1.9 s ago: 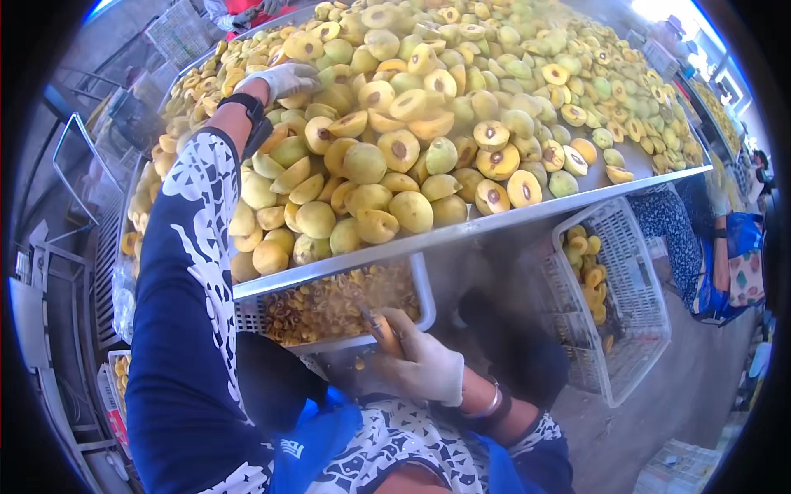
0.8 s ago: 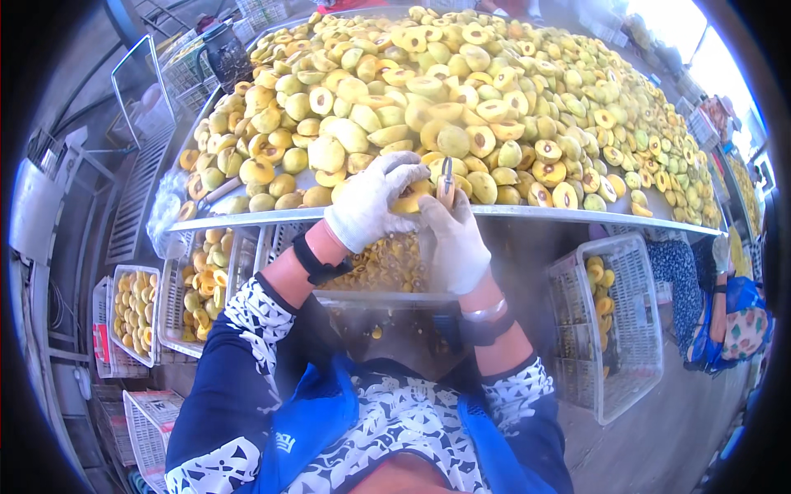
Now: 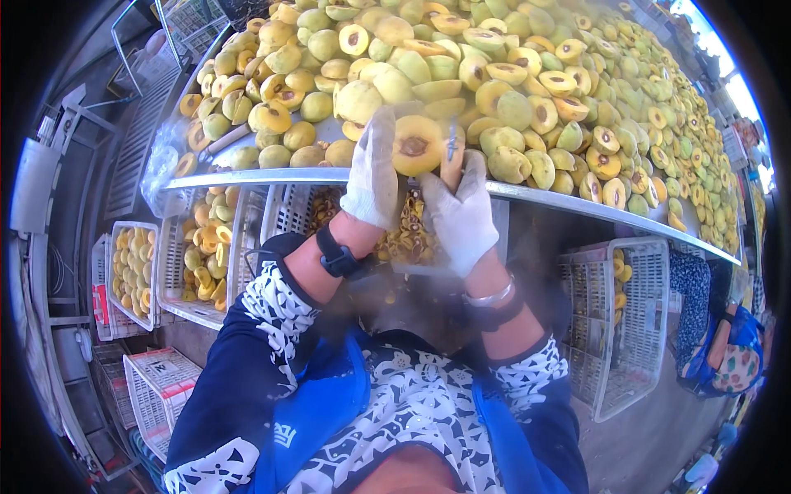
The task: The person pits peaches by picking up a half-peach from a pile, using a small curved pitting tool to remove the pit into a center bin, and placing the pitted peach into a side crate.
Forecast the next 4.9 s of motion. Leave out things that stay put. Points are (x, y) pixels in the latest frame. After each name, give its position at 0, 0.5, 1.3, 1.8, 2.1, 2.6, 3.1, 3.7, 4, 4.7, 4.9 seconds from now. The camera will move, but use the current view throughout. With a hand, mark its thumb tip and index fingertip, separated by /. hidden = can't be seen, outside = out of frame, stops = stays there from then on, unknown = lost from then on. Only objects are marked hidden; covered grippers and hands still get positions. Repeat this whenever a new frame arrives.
curved pitting tool with wooden handle: (452, 156) (429, 160) (417, 177) (414, 184) (413, 189) (395, 217) (405, 215) (409, 187) (412, 170) stops
yellow peach half: (415, 144) (416, 129) (414, 141) (419, 147) (420, 155) (391, 171) hidden hidden hidden hidden hidden
yellow peach half: hidden hidden hidden hidden hidden hidden (368, 127) (364, 120) (388, 133) (405, 148) (401, 150)
left hand: (378, 112)/(414, 111) (381, 101)/(406, 97) (379, 104)/(405, 106) (387, 99)/(417, 117) (392, 105)/(419, 125) (375, 139)/(397, 140) (257, 130)/(244, 106) (355, 101)/(353, 73) (362, 129)/(394, 100) (373, 122)/(400, 112) (371, 126)/(388, 120)
right hand: (424, 182)/(443, 169) (418, 189)/(437, 167) (411, 208)/(425, 177) (408, 215)/(417, 190) (405, 227)/(406, 192) (398, 257)/(399, 236) (419, 242)/(404, 193) (414, 223)/(423, 193) (403, 200)/(421, 171) (410, 200)/(427, 171) (405, 206)/(423, 177)

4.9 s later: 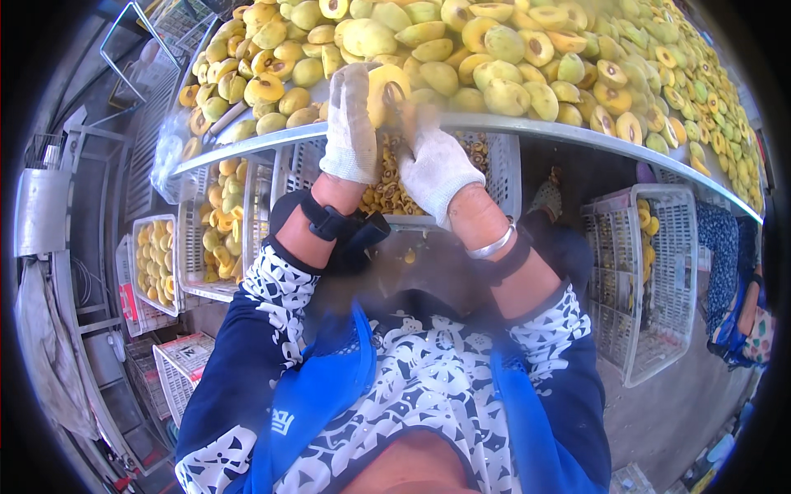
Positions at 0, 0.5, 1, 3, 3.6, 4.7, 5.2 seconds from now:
curved pitting tool with wooden handle: (404, 116) (391, 131) (388, 133) (377, 162) (404, 132) (397, 103) (379, 102)
yellow peach half: (387, 94) (374, 100) (378, 97) (233, 167) hidden hidden hidden
yellow peach half: hidden hidden hidden (344, 86) (356, 68) (381, 86) (354, 85)
left hand: (352, 75)/(374, 70) (324, 73)/(374, 76) (340, 75)/(372, 79) (210, 132)/(227, 134) (350, 84)/(350, 51) (357, 58)/(363, 56) (342, 62)/(355, 55)
right hand: (402, 152)/(419, 122) (388, 164)/(401, 138) (389, 166)/(400, 140) (381, 203)/(372, 166) (390, 163)/(390, 146) (387, 129)/(403, 106) (374, 133)/(389, 107)

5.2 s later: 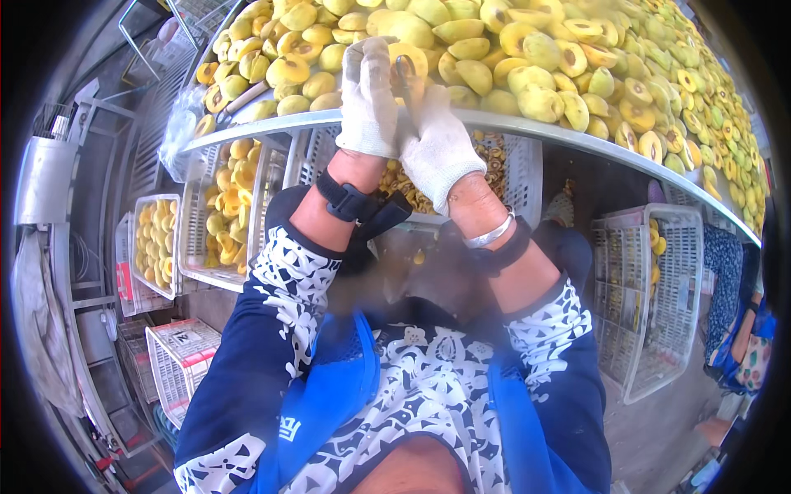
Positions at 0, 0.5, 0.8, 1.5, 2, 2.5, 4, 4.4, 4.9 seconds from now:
curved pitting tool with wooden handle: (410, 94) (397, 112) (391, 131) (402, 151) (431, 147) (445, 142) (426, 165) (426, 170) (436, 173)
yellow peach half: (404, 65) (382, 80) (369, 94) (208, 143) hidden hidden hidden hidden hidden
yellow peach half: (408, 92) (408, 92) (408, 92) (408, 92) (415, 89) (396, 69) (283, 113) hidden hidden
left hand: (381, 46)/(392, 42) (347, 51)/(378, 54) (330, 48)/(381, 63) (206, 105)/(214, 114) (417, 96)/(390, 80) (395, 55)/(379, 47) (270, 86)/(278, 85) (285, 95)/(274, 71) (340, 63)/(337, 26)
right hand: (402, 124)/(419, 100) (396, 139)/(414, 115) (388, 157)/(398, 130) (427, 179)/(421, 152) (455, 174)/(451, 157) (463, 179)/(459, 160) (434, 197)/(438, 176) (442, 202)/(445, 179) (450, 199)/(452, 174)

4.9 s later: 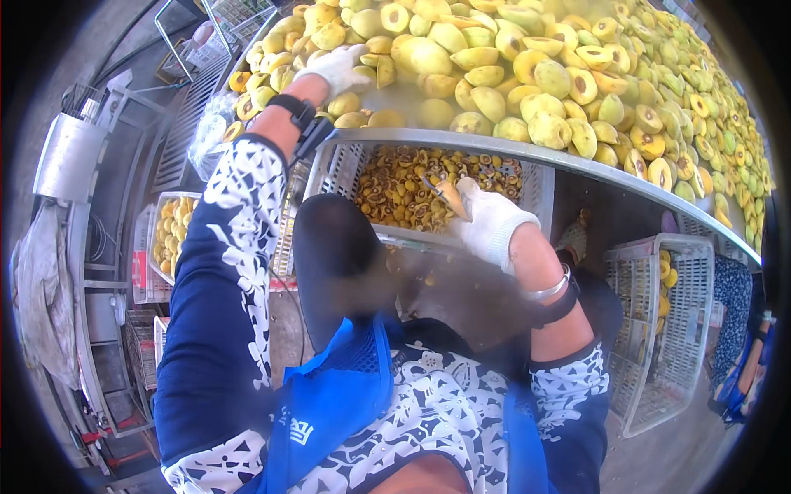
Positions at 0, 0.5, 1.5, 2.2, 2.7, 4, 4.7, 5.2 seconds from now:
curved pitting tool with wooden handle: (449, 195) (444, 188) (462, 138) (454, 152) (453, 140) (444, 148) (483, 136) (487, 146)
yellow peach half: (363, 75) (373, 88) (452, 116) (450, 128) (443, 112) (421, 104) (459, 114) (460, 107)
left hand: (365, 85)/(363, 50) (382, 104)/(366, 92) (423, 96)/(435, 95) (434, 99)/(435, 98) (413, 90)/(434, 96) (415, 96)/(422, 81) (460, 114)/(469, 97) (423, 83)/(457, 79)
right hand: (460, 221)/(464, 197) (458, 216)/(460, 194) (457, 168)/(477, 139) (449, 185)/(463, 171) (457, 167)/(469, 140) (428, 171)/(442, 143) (457, 162)/(474, 134) (465, 170)/(479, 155)

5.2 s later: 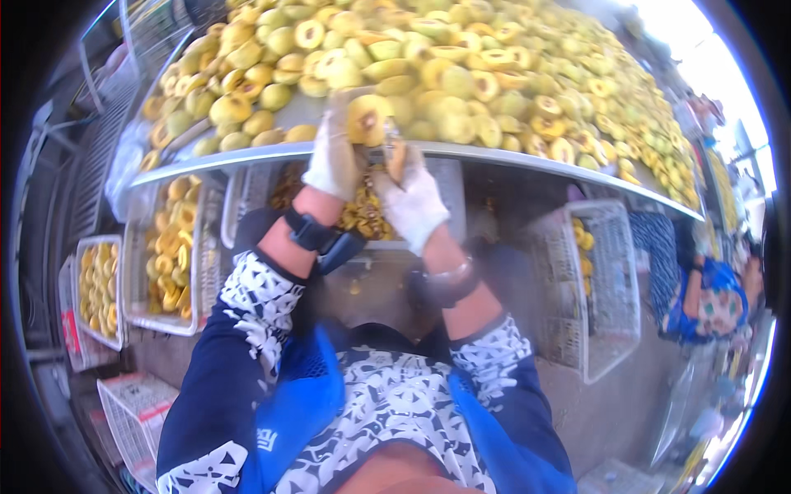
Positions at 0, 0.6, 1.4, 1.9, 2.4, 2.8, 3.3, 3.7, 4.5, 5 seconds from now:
curved pitting tool with wooden handle: (394, 153) (381, 156) (368, 165) (366, 164) (367, 170) (372, 167) (369, 167) (366, 184) (360, 200) (348, 204)
yellow peach half: (368, 120) (367, 130) (364, 133) (365, 136) (366, 139) (370, 137) (360, 138) (359, 153) (359, 170) (347, 163)
left hand: (335, 100)/(365, 94) (336, 109)/(361, 106) (346, 107)/(361, 113) (345, 109)/(366, 117) (339, 104)/(372, 121) (343, 104)/(376, 117) (321, 103)/(370, 118) (321, 104)/(364, 131) (352, 133)/(370, 154) (319, 113)/(354, 146)
right hand: (376, 177)/(387, 162) (368, 181)/(387, 158) (361, 193)/(368, 168) (364, 197)/(374, 169) (356, 199)/(356, 178) (368, 192)/(381, 173) (359, 199)/(362, 183) (360, 213)/(359, 190) (351, 234)/(347, 213) (348, 241)/(348, 233)

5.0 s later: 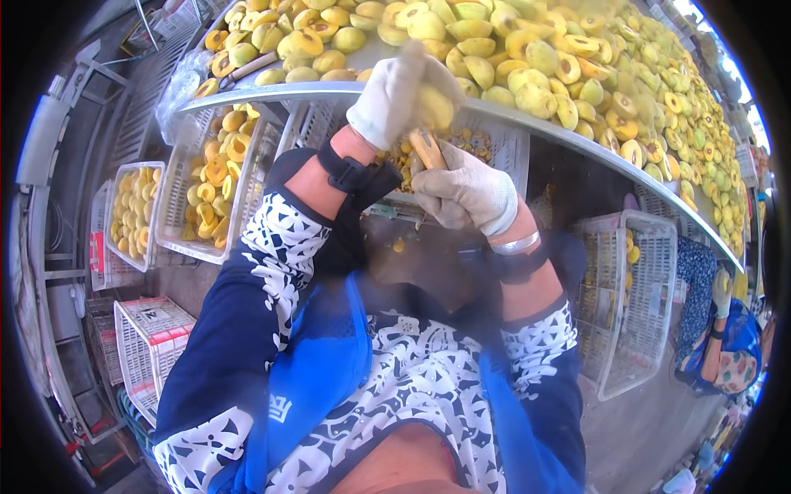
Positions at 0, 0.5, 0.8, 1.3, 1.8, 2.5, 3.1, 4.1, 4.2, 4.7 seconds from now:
curved pitting tool with wooden handle: (425, 148) (410, 150) (401, 153) (417, 131) (444, 104) (439, 107) (433, 108) (434, 121) stops
yellow peach half: (433, 106) (256, 118) hidden hidden hidden hidden hidden hidden hidden hidden
yellow peach half: hidden hidden (294, 50) (333, 29) (434, 80) (429, 76) (436, 80) (441, 84) (434, 89) (421, 89)
left hand: (412, 48)/(441, 92) (263, 103)/(259, 93) (279, 59)/(268, 49) (333, 40)/(333, 14) (429, 60)/(438, 48) (400, 52)/(418, 52) (420, 60)/(422, 57) (426, 56)/(438, 57) (424, 63)/(435, 63) (390, 46)/(426, 68)
right hand: (418, 187)/(419, 179) (403, 182)/(409, 176) (394, 184)/(401, 177) (399, 159)/(408, 147) (431, 127)/(450, 109) (425, 134)/(449, 110) (426, 144)/(444, 119) (425, 143)/(438, 129) (419, 147)/(426, 132) (414, 151)/(417, 145)

